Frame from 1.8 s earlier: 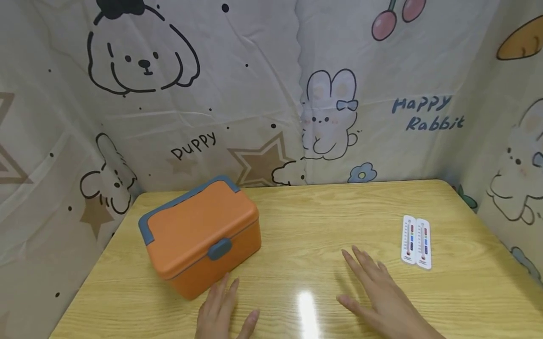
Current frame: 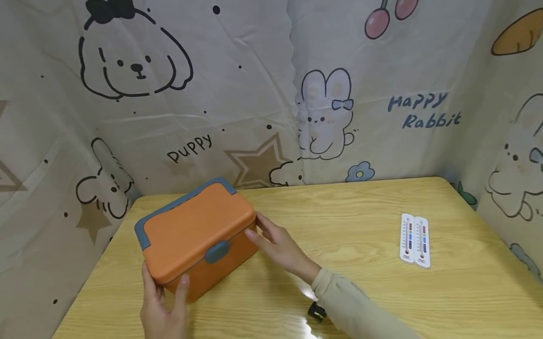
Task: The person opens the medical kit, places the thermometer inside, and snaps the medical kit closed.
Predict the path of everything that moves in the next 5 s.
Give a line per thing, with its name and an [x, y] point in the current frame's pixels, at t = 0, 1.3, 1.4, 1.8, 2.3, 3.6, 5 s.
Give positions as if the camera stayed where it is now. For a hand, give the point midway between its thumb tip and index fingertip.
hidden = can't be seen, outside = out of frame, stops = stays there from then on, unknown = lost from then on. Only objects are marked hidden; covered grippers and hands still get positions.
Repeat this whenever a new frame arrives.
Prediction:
orange medical kit with blue handle: [199, 239] [255, 232] [259, 232] [270, 234] [284, 237] [300, 248] hidden
left hand: [170, 261] [219, 248] [222, 248] [232, 248] [243, 251] [256, 262] [285, 301]
right hand: [249, 219] [302, 234] [305, 236] [317, 241] [331, 253] [363, 256] unknown

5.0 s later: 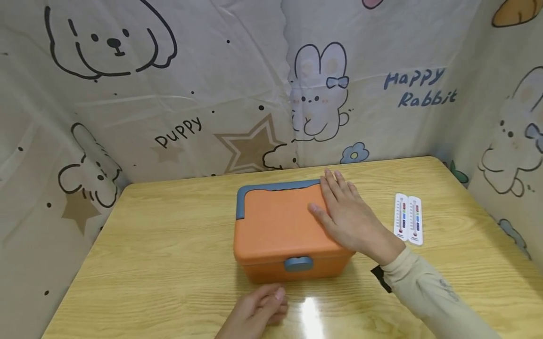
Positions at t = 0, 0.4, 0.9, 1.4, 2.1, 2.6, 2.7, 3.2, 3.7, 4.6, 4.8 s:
left hand: [282, 285] [305, 267] [311, 259] [312, 261] [312, 266] [312, 272] [312, 273] [312, 274] [312, 271] [315, 274] [314, 286]

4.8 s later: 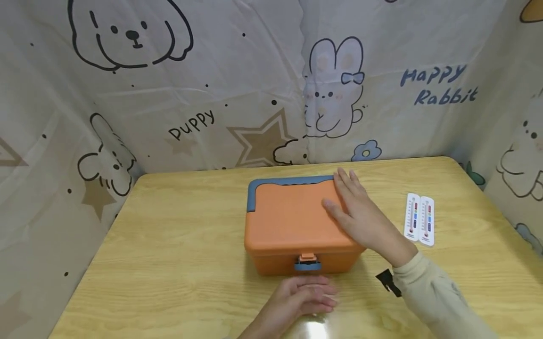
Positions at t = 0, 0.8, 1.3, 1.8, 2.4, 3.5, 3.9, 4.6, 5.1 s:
orange medical kit with blue handle: [304, 227] [306, 227] [305, 227] [306, 227] [307, 229] [311, 235] stops
left hand: [323, 281] [257, 264] [243, 247] [250, 245] [254, 250] [260, 259] [258, 256] [255, 249] [253, 243]
right hand: [327, 187] [356, 207] [363, 219] [366, 232] [364, 240] [370, 248] [372, 246] [377, 237] [378, 233]

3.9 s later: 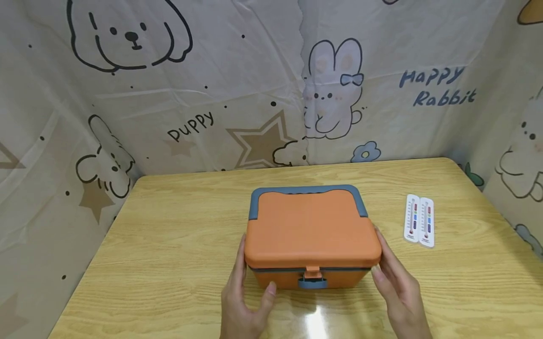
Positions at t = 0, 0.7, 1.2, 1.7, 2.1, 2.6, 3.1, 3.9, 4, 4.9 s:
left hand: [258, 258] [255, 251] [253, 245] [251, 233] [247, 217] [248, 211] [248, 205] [253, 197] [254, 196] [257, 191]
right hand: [373, 247] [377, 238] [379, 234] [382, 229] [381, 215] [382, 205] [379, 195] [369, 185] [369, 184] [361, 179]

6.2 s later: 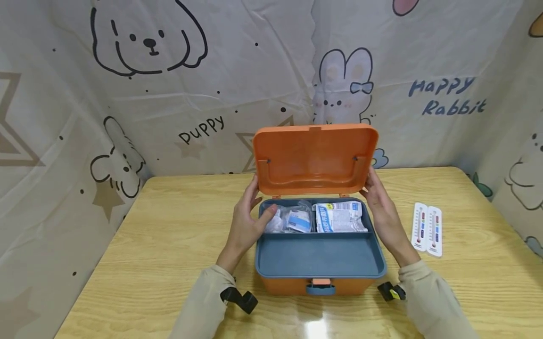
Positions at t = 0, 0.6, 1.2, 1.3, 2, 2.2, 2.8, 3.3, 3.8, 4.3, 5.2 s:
right hand: [365, 175] [361, 176] [360, 177] [361, 177] [362, 181] [363, 183] [362, 186] [362, 190] stops

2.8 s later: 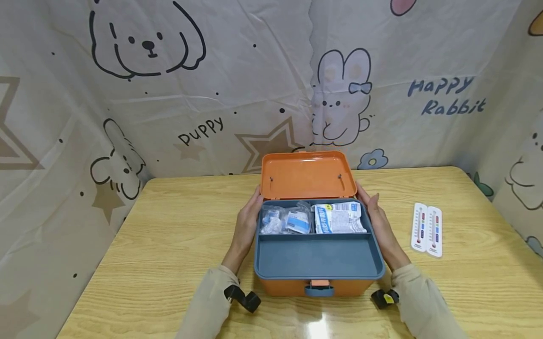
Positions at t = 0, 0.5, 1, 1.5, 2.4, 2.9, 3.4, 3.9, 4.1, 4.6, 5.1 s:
white flat thermometer: [419, 227] [419, 227] [419, 227] [419, 227] [419, 227] [419, 227] [419, 227] [418, 223] [417, 223] [399, 220] [401, 221]
right hand: [361, 187] [361, 191] [361, 190] [363, 191] [362, 193] [362, 202] [382, 214] [398, 221] [396, 224] [389, 220] [398, 226]

